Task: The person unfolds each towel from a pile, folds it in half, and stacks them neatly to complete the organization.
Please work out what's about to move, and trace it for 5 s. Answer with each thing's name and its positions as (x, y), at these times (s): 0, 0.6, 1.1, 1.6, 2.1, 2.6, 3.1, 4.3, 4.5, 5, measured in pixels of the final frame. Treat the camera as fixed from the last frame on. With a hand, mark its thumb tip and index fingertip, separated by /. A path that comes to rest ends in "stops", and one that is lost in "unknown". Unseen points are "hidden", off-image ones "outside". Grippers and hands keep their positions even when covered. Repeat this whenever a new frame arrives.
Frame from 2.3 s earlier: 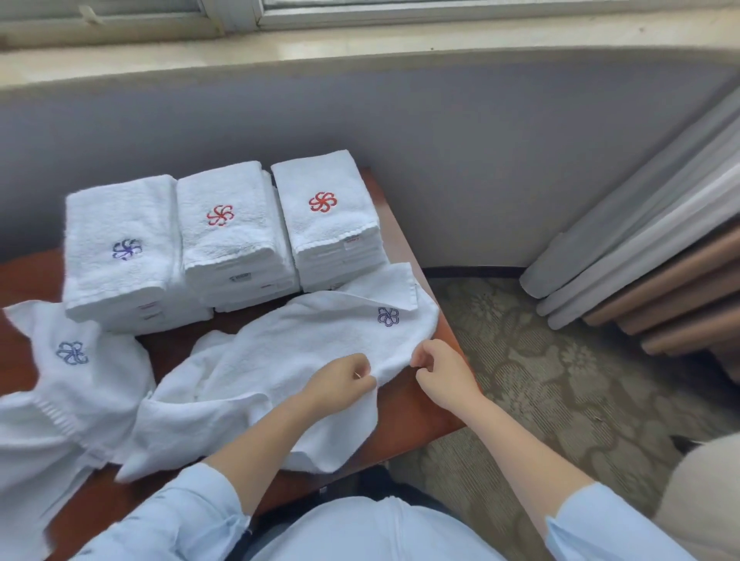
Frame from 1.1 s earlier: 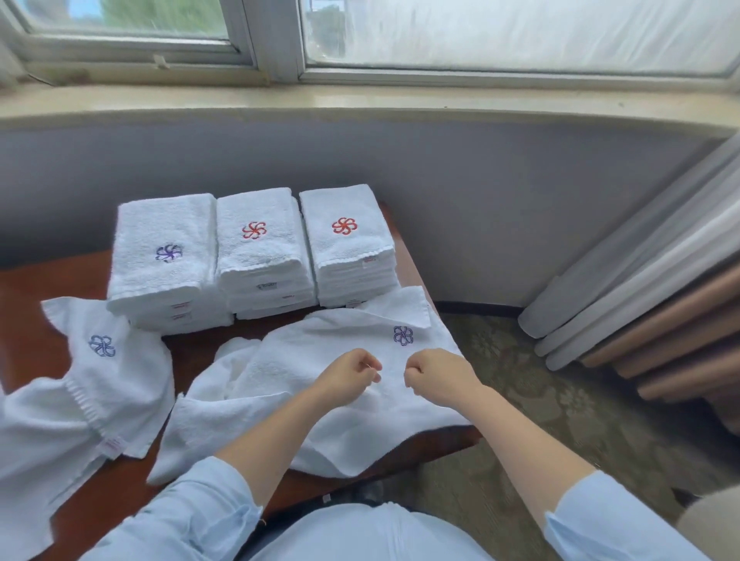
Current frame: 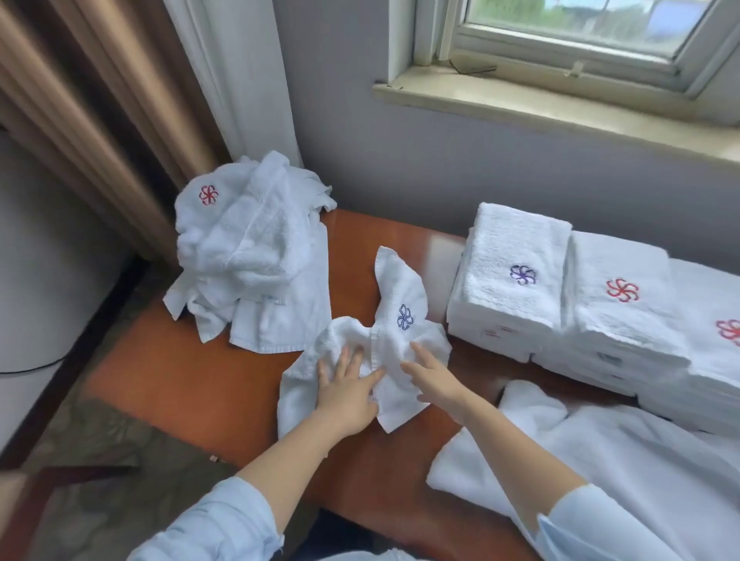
white towel with purple flower: (613, 474) (613, 474) (613, 474) (651, 510) (656, 528) (616, 506) (603, 481) (548, 512) (539, 504) (539, 504)
white towel with blue-violet flower: (368, 353) (312, 324) (306, 315) stops
left hand: (373, 397)/(383, 361) (309, 346)/(320, 330) (417, 389)/(430, 392) (464, 441)/(451, 463) (517, 453)/(500, 399) (406, 370)/(404, 385) (439, 438)/(426, 403) (378, 501)/(359, 504) (427, 507)/(415, 517) (618, 500)/(620, 490)
right hand: (400, 363)/(412, 339) (346, 341)/(342, 313) (472, 392)/(475, 385) (513, 424)/(519, 383) (526, 405)/(546, 403) (513, 345)/(518, 342) (481, 442)/(474, 421) (450, 556)/(439, 546) outside/(502, 551) (714, 549)/(700, 519)

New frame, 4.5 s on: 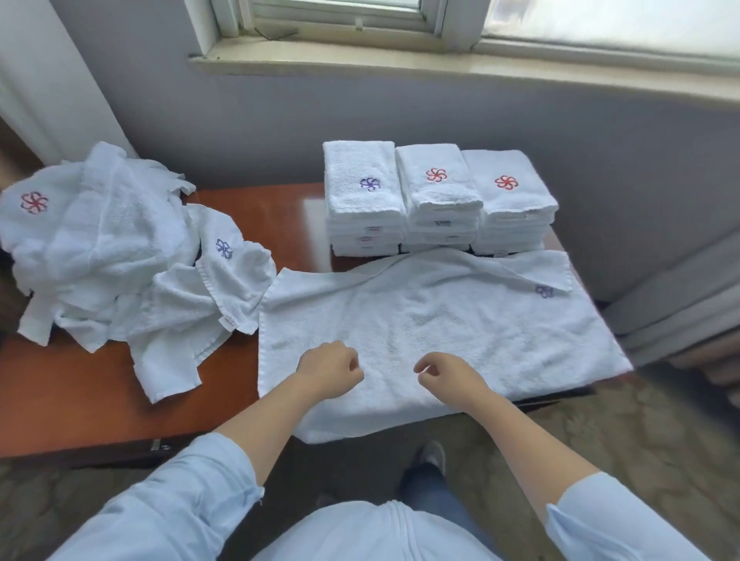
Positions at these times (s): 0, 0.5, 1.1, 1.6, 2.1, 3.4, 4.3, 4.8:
white towel with purple flower: (428, 333) (428, 333) (448, 323) (480, 310) (472, 331) (458, 327) (457, 311) (442, 316)
left hand: (353, 368)/(347, 378) (468, 304)/(469, 299) (489, 268)/(495, 260) (493, 265)/(496, 254) (497, 294)/(498, 293) (515, 309)/(520, 284) (331, 293)/(327, 278) (302, 297)/(300, 300)
right hand: (424, 373)/(414, 371) (522, 306)/(514, 296) (549, 268)/(540, 271) (571, 226)/(560, 226) (573, 277)/(566, 279) (554, 314)/(538, 288) (393, 268)/(385, 253) (346, 277)/(349, 276)

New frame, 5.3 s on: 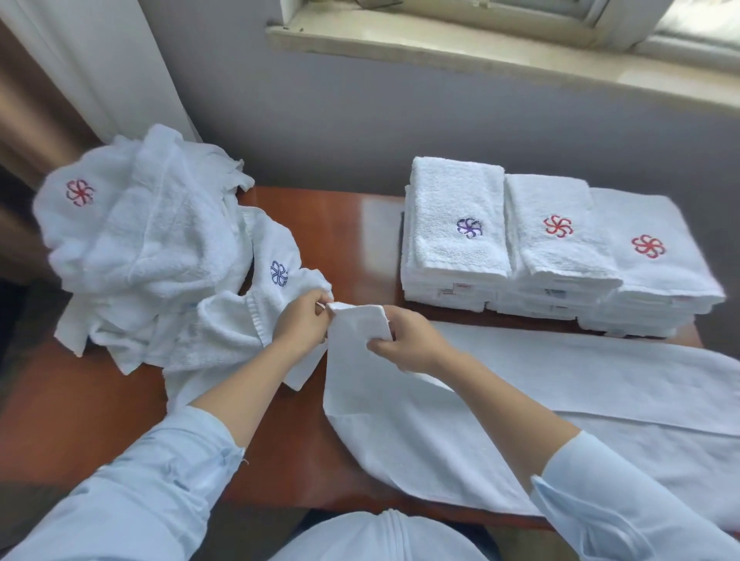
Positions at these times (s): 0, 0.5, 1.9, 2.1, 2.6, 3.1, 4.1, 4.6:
white towel with purple flower: (532, 405) (523, 416) (540, 471) (535, 436) (518, 402) (519, 401) (530, 409) (570, 413)
left hand: (328, 307)/(334, 307) (321, 345)/(333, 333) (299, 455)/(298, 465) (300, 408)/(301, 415) (310, 367)/(309, 363) (412, 377)/(428, 357) (627, 440)/(645, 434) (652, 400)/(640, 400)
right hand: (375, 342)/(369, 334) (389, 381)/(376, 371) (457, 466)/(453, 472) (459, 404)/(449, 403) (449, 372)/(436, 365) (477, 389)/(469, 367) (708, 501)/(698, 484) outside

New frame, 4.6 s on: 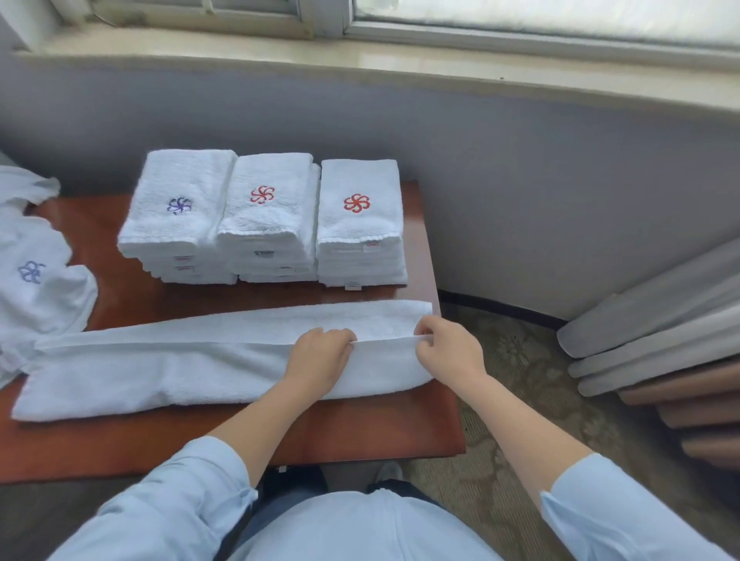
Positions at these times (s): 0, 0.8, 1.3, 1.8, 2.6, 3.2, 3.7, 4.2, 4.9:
white towel with purple flower: (243, 356) (250, 354) (247, 354) (238, 355) (227, 356) (231, 349) (287, 343) (300, 345) (301, 346)
left hand: (344, 338)/(347, 341) (337, 344)/(336, 316) (207, 375)/(200, 341) (106, 383)/(96, 348) (51, 349)/(55, 342) (161, 315)/(151, 320) (223, 303)/(229, 311) (222, 355)/(231, 337) (233, 368)/(227, 326)
right hand: (431, 344)/(417, 338) (380, 355)/(376, 330) (264, 370)/(252, 342) (148, 376)/(154, 343) (126, 385)/(152, 336) (139, 314)/(134, 334) (250, 361)/(256, 342) (273, 353)/(276, 313) (257, 341)/(259, 313)

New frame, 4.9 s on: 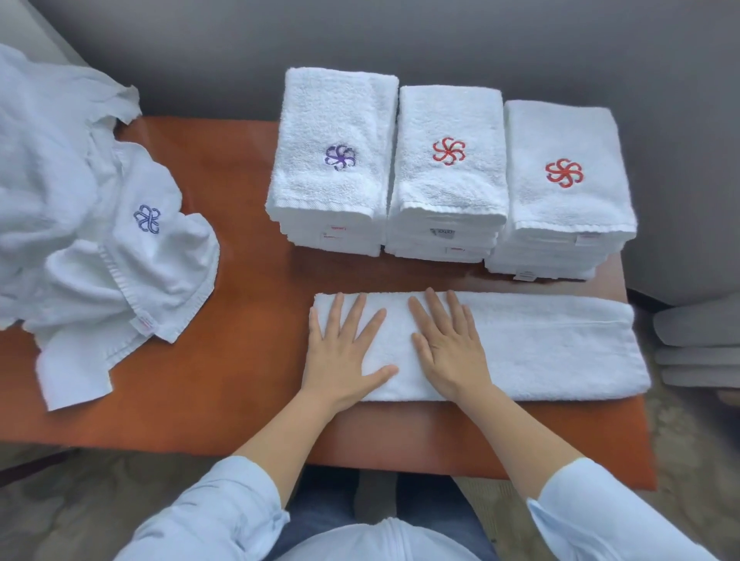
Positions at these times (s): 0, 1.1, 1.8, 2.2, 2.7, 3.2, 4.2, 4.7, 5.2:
white towel with purple flower: (474, 347) (384, 377) (396, 378) (404, 387) (391, 403) (334, 407) (279, 374) (284, 372) (300, 371)
left hand: (393, 362)/(377, 308) (405, 395)/(412, 340) (510, 377)/(495, 352) (526, 348)/(524, 355) (494, 346)/(495, 347) (329, 328)/(339, 335) (268, 372)/(287, 341) (263, 347)/(277, 306) (275, 364)/(276, 323)
right hand: (416, 332)/(415, 297) (451, 376)/(467, 336) (525, 382)/(541, 335) (527, 372)/(530, 354) (533, 363)/(509, 338) (397, 339)/(395, 318) (293, 365)/(315, 326) (263, 409)/(310, 339) (369, 383)/(373, 317)

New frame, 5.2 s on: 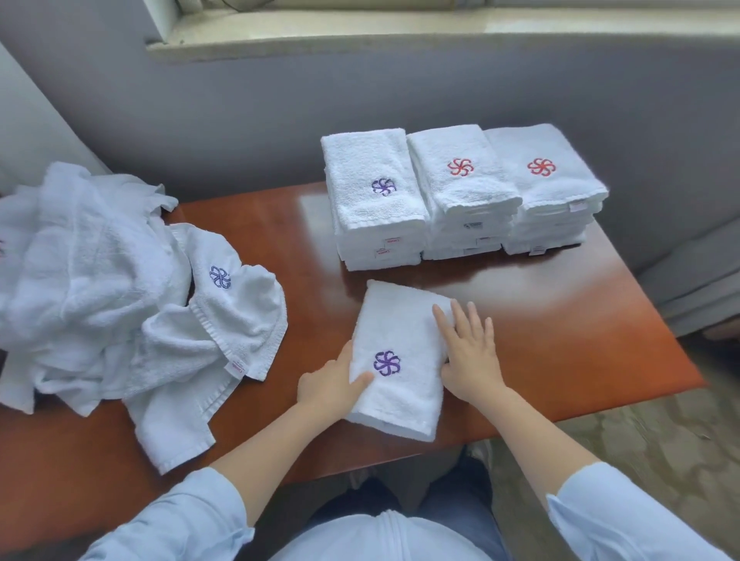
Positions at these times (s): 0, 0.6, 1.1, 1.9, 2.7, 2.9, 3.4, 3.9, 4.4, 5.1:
white towel with purple flower: (399, 359) (402, 360) (413, 378) (548, 261) (550, 139) (533, 158) (530, 159) (530, 152) (530, 152) hidden
white towel with blue-violet flower: (199, 333) (199, 333) (199, 333) (199, 333) (199, 333) (199, 333) (199, 333) (199, 333) (199, 333) (227, 339)
left hand: (368, 367)/(354, 335) (359, 389)/(372, 337) (376, 412)/(383, 345) (518, 298)/(539, 220) (541, 163)/(542, 103) (525, 174)/(519, 126) (527, 172)/(515, 144) (489, 197)/(473, 167) (295, 304)/(277, 277) (177, 324)/(171, 293)
right hand: (451, 362)/(439, 304) (446, 391)/(450, 328) (453, 412)/(447, 348) (613, 307)/(610, 230) (630, 140)/(601, 95) (608, 159)/(577, 121) (601, 164)/(580, 141) (545, 171)/(514, 141) (358, 249)/(315, 225) (193, 289)/(214, 284)

